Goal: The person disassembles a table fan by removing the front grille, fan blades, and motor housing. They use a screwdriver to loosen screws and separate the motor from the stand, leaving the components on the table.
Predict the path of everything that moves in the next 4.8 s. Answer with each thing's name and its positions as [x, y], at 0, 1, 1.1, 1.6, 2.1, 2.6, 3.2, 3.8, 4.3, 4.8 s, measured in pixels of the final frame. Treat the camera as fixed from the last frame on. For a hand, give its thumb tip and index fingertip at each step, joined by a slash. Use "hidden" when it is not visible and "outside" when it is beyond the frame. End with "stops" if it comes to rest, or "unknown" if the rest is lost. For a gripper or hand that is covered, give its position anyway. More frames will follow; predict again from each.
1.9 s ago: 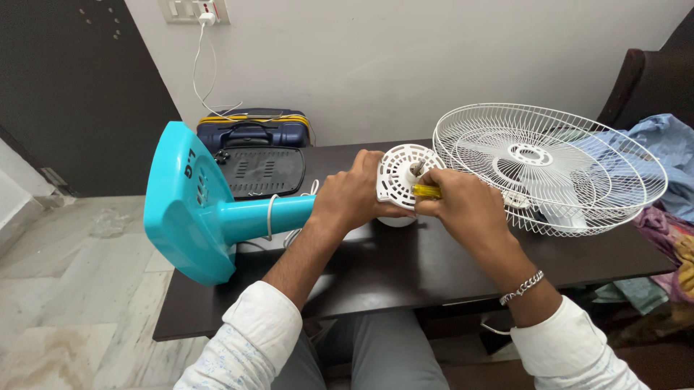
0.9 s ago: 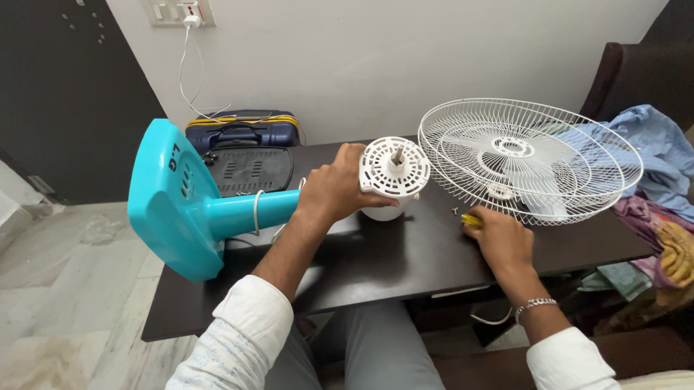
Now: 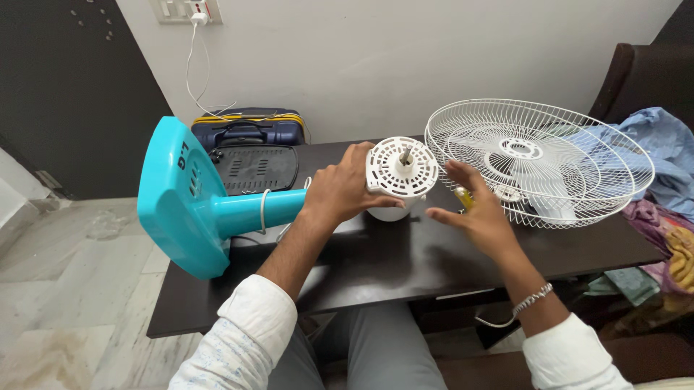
teal table fan body with white motor: [255, 211] [255, 212] [254, 212] [255, 212] [253, 214] [254, 213] [252, 211] [246, 217] [241, 216] [246, 221]
yellow-handled screwdriver: [464, 197] [439, 195] [438, 195] [432, 206] [434, 207] [433, 206] [431, 203] [434, 209] [431, 210] [429, 214]
round white perforated motor cover: [402, 167] [403, 172] [403, 173] [402, 178] [402, 180] [403, 180] [402, 176] [403, 181] [400, 182] [400, 185]
left hand: [402, 210]/[367, 147] [398, 210]/[372, 155] [395, 211]/[368, 154] [391, 211]/[377, 146] [381, 205]/[376, 157] [383, 212]/[375, 160] [375, 195]/[377, 165] [378, 207]/[381, 125] [371, 207]/[367, 149] [391, 189]/[357, 179]
right hand: [427, 217]/[451, 163] [399, 204]/[431, 157] [399, 205]/[432, 157] [392, 214]/[433, 159] [393, 213]/[437, 157] [399, 207]/[424, 166] [393, 211]/[433, 158] [395, 217]/[436, 158] [392, 219]/[433, 158] [388, 219]/[434, 157]

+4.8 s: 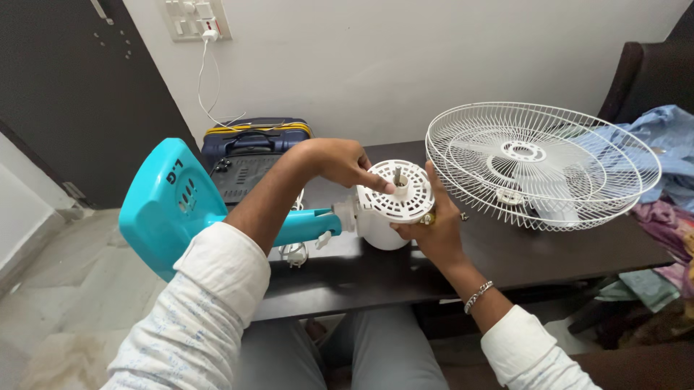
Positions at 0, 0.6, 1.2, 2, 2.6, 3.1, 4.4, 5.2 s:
teal table fan body with white motor: [249, 227] [243, 229] [244, 219] [248, 225] [249, 228] [245, 227] [241, 230] [258, 245]
yellow-handled screwdriver: [427, 219] [429, 229] [429, 228] [427, 214] [430, 219] [423, 224] [430, 235] [422, 254]
round white perforated motor cover: [398, 191] [401, 197] [400, 197] [402, 182] [404, 187] [402, 184] [407, 201] [402, 235]
left hand: [389, 194]/[357, 185] [397, 210]/[356, 192] [396, 213]/[357, 190] [390, 224]/[396, 132] [390, 228]/[410, 143] [385, 218]/[411, 151] [408, 223]/[417, 161] [412, 213]/[409, 202]
right hand: [387, 224]/[431, 162] [392, 230]/[435, 174] [392, 229]/[432, 173] [386, 226]/[414, 175] [389, 227]/[419, 172] [384, 232]/[423, 172] [392, 241]/[442, 169] [403, 262]/[435, 192]

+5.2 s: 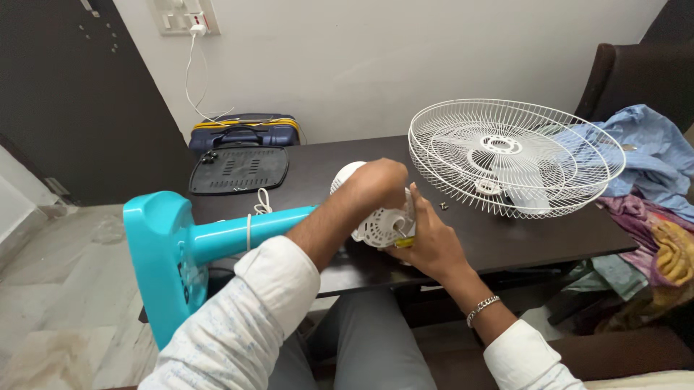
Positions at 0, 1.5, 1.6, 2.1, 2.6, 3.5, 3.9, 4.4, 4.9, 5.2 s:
teal table fan body with white motor: [244, 233] [249, 208] [248, 208] [248, 204] [252, 203] [249, 211] stops
yellow-handled screwdriver: [404, 242] [420, 227] [422, 222] [440, 215] [438, 236] [431, 258] [430, 253] [413, 247] [409, 242] [407, 236]
round white perforated motor cover: [385, 224] [382, 237] [383, 237] [380, 238] [386, 237] [388, 238] [385, 242] [383, 239] stops
left hand: [395, 203]/[392, 193] [329, 222]/[329, 199] [330, 222]/[329, 199] [332, 254]/[337, 186] [384, 226]/[386, 208] [392, 237]/[389, 211] [394, 232]/[395, 215] [389, 226]/[392, 212] stops
right hand: [386, 251]/[416, 182] [396, 246]/[403, 218] [396, 228]/[403, 219] [414, 213]/[406, 204] [414, 241]/[410, 215] [492, 271]/[468, 278] [451, 298]/[459, 297] [433, 288]/[441, 290] [422, 286]/[432, 288] [421, 277]/[429, 279]

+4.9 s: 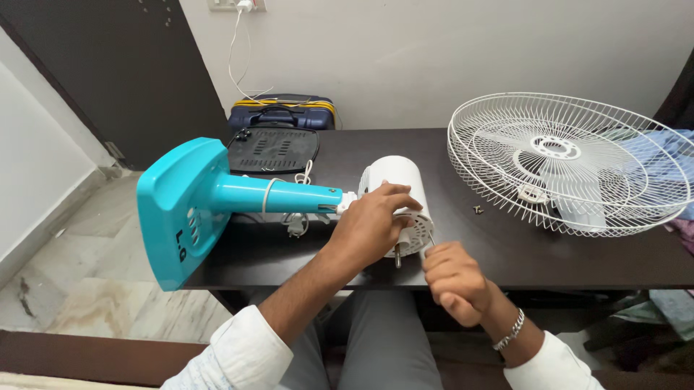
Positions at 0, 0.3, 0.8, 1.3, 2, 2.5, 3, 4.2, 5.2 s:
yellow-handled screwdriver: [433, 245] [431, 238] [459, 235] hidden hidden hidden [454, 251] [455, 290] outside
round white perforated motor cover: [406, 234] [404, 236] [410, 235] [415, 238] [403, 242] [410, 257] [405, 255] [410, 283] [653, 185]
left hand: [410, 220]/[417, 209] [412, 225]/[419, 207] [408, 253]/[404, 205] [415, 255]/[395, 216] [420, 244]/[411, 220] [427, 258]/[421, 245] [406, 273]/[404, 249] [353, 225]/[345, 196] [369, 234]/[406, 178]
right hand: [440, 295]/[452, 298] [441, 285]/[451, 287] [435, 267]/[427, 199] [426, 254]/[407, 209] [420, 249]/[413, 213] [433, 245]/[410, 194] [426, 283]/[417, 226] [418, 308]/[425, 265] [679, 194]/outside

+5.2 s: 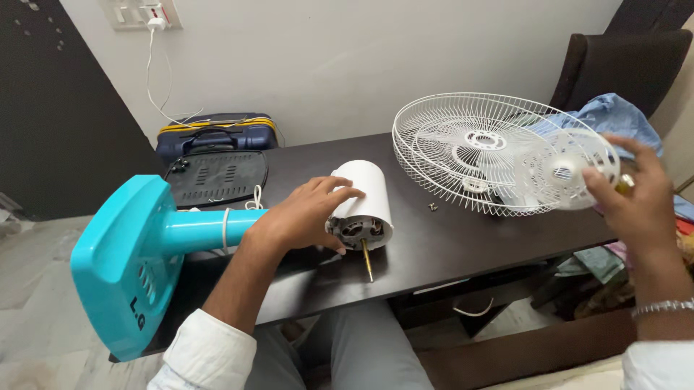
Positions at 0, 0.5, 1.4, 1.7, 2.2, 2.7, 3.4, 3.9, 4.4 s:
teal table fan body with white motor: [222, 231] [225, 230] [215, 233] [216, 232] [216, 236] [231, 231] [229, 216] [217, 223] [214, 217]
yellow-handled screwdriver: [625, 185] hidden hidden [462, 238] [446, 253] [412, 220] [422, 247] [408, 258] [419, 253]
round white perforated motor cover: [566, 170] [504, 155] stops
left hand: [337, 253]/[363, 192] [337, 251]/[362, 194] [307, 220]/[304, 214] [295, 237]/[296, 225] [297, 246]/[295, 222] [311, 251]/[296, 221] [307, 232]/[297, 215] [316, 223]/[292, 210] [304, 225]/[295, 204]
right hand: [586, 175]/[608, 145] [509, 172]/[498, 156] [493, 172]/[502, 153] [437, 241]/[441, 227] [422, 256]/[424, 239] [385, 220]/[397, 185] [385, 206]/[406, 179] [412, 188]/[383, 218] [408, 194]/[384, 217]

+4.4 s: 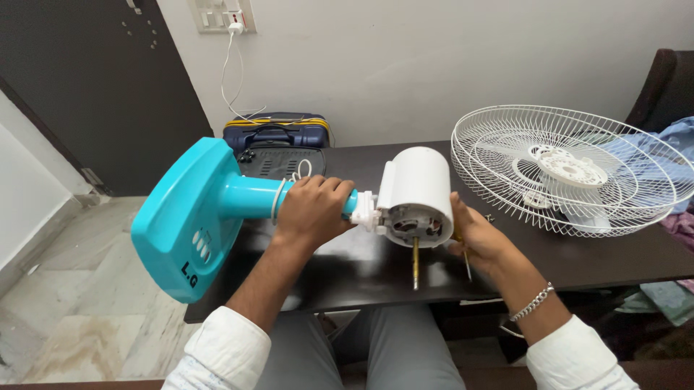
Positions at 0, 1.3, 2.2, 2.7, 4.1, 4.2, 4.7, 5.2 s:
teal table fan body with white motor: [271, 198] [273, 209] [332, 143] [335, 157] [346, 165] stops
yellow-handled screwdriver: [464, 252] [455, 224] [480, 246] [483, 250] [467, 268] [468, 268] [470, 270] [465, 277]
left hand: [352, 213]/[346, 192] [334, 235]/[344, 206] [370, 187]/[389, 177] [369, 198]/[386, 183] [429, 262]/[453, 203] stops
right hand: [458, 192]/[430, 214] [440, 226]/[434, 226] [460, 247]/[451, 250] [460, 247]/[452, 251] [448, 262]/[458, 258] [448, 259]/[457, 258] [448, 265]/[455, 257] [446, 268]/[458, 259]

